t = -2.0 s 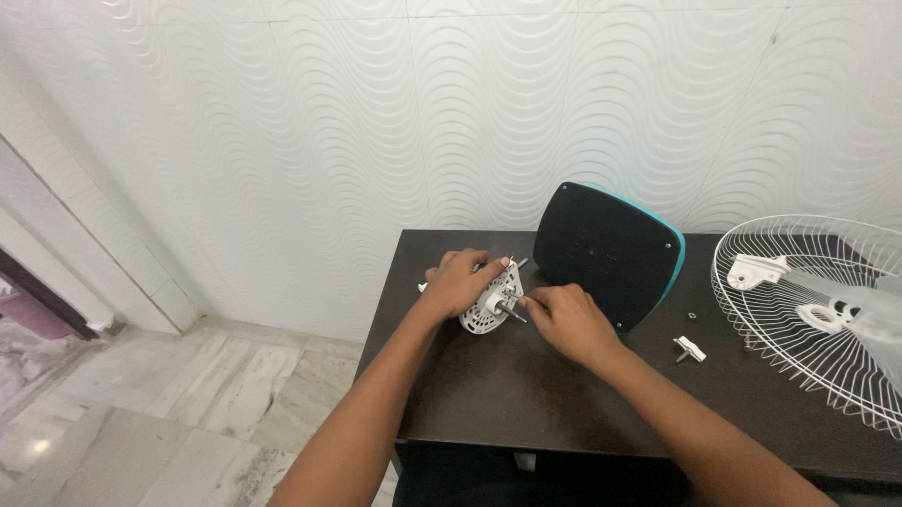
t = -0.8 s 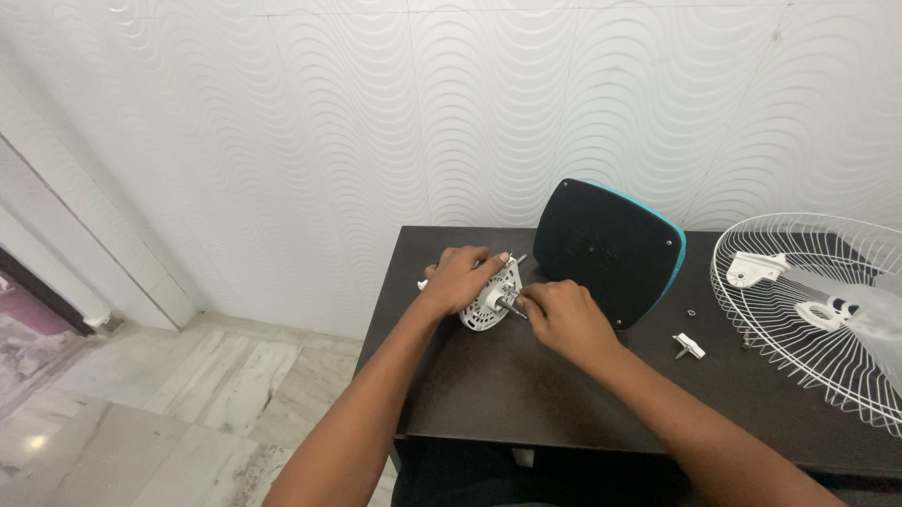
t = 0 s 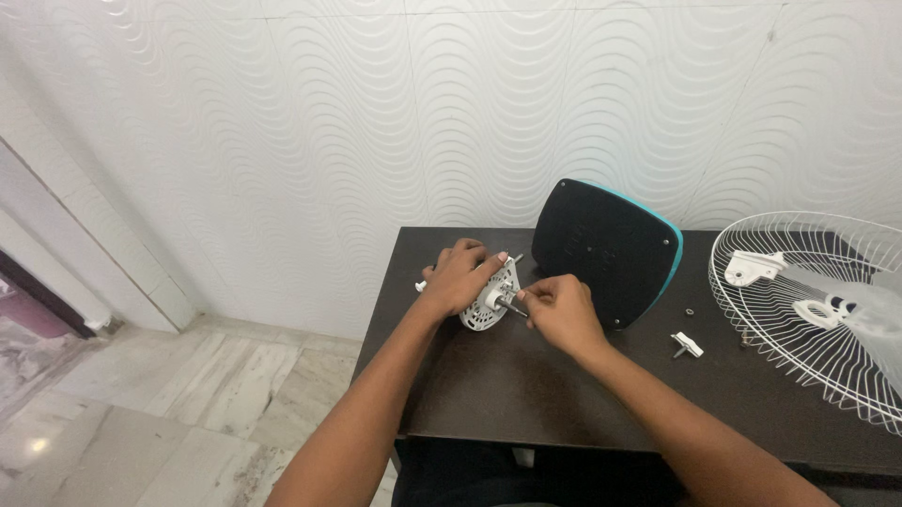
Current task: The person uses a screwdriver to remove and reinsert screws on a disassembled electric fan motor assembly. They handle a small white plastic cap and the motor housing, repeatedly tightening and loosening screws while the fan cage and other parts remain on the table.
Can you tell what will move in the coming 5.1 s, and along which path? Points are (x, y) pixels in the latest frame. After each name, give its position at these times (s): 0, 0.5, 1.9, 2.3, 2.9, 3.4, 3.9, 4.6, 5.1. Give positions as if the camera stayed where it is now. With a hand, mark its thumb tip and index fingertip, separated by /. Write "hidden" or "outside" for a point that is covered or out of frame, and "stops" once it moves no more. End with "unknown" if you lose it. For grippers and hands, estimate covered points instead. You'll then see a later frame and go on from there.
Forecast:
fan motor with white vented plate: (481, 290) (481, 291) (481, 280) (485, 277) (487, 274) (488, 272) (481, 271) stops
yellow-handled screwdriver: (534, 300) (546, 306) (561, 321) (564, 321) (565, 320) (565, 319) (556, 312) (552, 322) (549, 329)
left hand: (503, 258)/(487, 263) (500, 259)/(485, 262) (490, 254)/(486, 249) (492, 260)/(487, 248) (495, 261)/(487, 241) (500, 263)/(493, 241) (415, 252)/(419, 232) (463, 300)/(455, 243) (457, 288)/(453, 245)
right hand: (522, 295)/(524, 301) (527, 303)/(524, 302) (551, 336)/(550, 324) (551, 336)/(551, 324) (552, 335)/(553, 322) (552, 335)/(552, 322) (552, 321)/(556, 307) (538, 300)/(540, 269) (541, 302)/(544, 269)

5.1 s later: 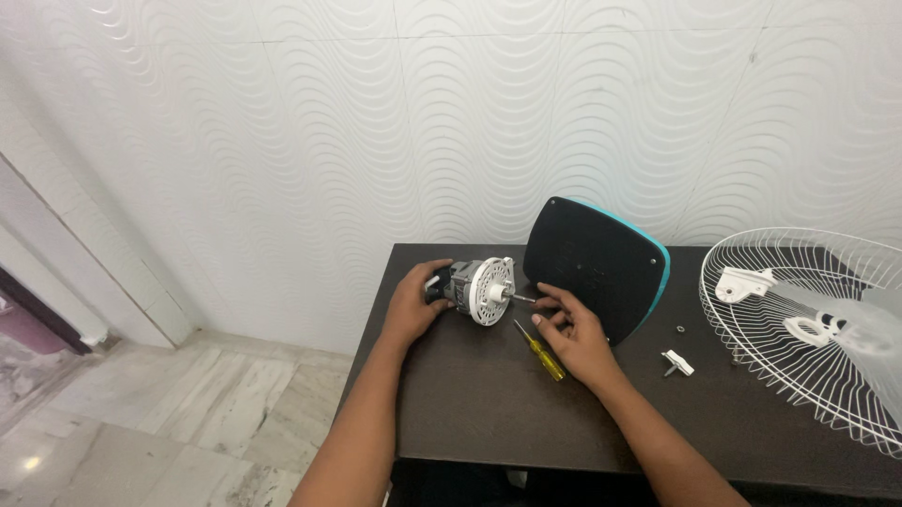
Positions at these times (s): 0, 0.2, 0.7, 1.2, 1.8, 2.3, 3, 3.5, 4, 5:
fan motor with white vented plate: (475, 289) (476, 289) (476, 288) (479, 289) (481, 293) (474, 297) (481, 298) (484, 299) (490, 298) (500, 295)
left hand: (453, 305)/(449, 261) (451, 303)/(449, 260) (444, 299)/(450, 260) (450, 302)/(450, 261) (454, 307)/(452, 268) (447, 303)/(452, 271) (452, 297)/(446, 298) (456, 299)/(453, 310) (463, 291)/(453, 315) (508, 315)/(506, 266)
right hand: (536, 319)/(539, 286) (539, 320)/(539, 289) (537, 321)/(537, 283) (529, 328)/(528, 292) (538, 320)/(534, 301) (544, 318)/(536, 306) (509, 356)/(521, 303) (523, 342)/(520, 306) (525, 331)/(527, 315) (611, 311)/(606, 294)

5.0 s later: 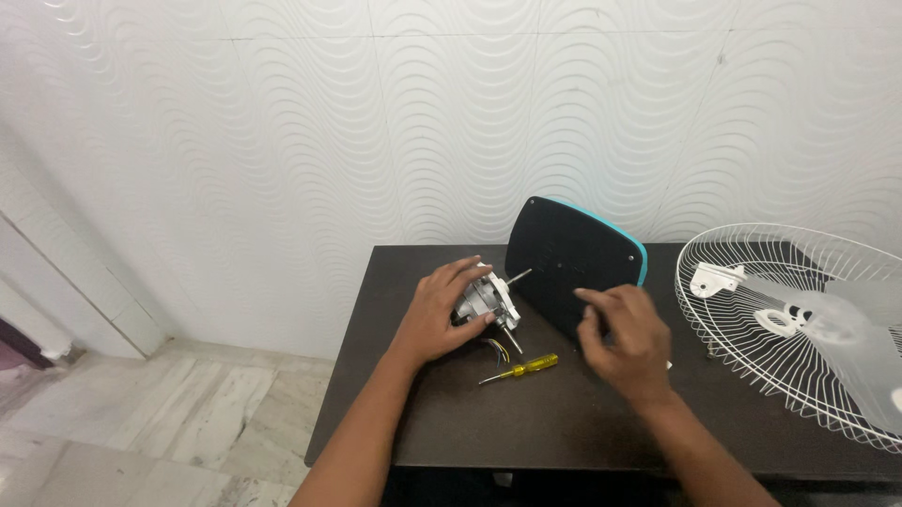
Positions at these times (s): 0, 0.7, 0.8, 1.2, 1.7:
fan motor with white vented plate: (482, 299) (471, 291) (469, 291) (460, 285) (457, 289)
white plastic neck cap: (717, 280) (713, 282) (714, 282) (784, 260) (538, 326)
left hand: (490, 318)/(487, 269) (481, 300)/(468, 257) (477, 299)/(463, 257) (471, 292)/(451, 253) (469, 328)/(445, 254)
right hand: (591, 312)/(586, 295) (720, 292)/(734, 280) (724, 291)/(737, 282) (783, 251)/(825, 246) (534, 340)/(544, 290)

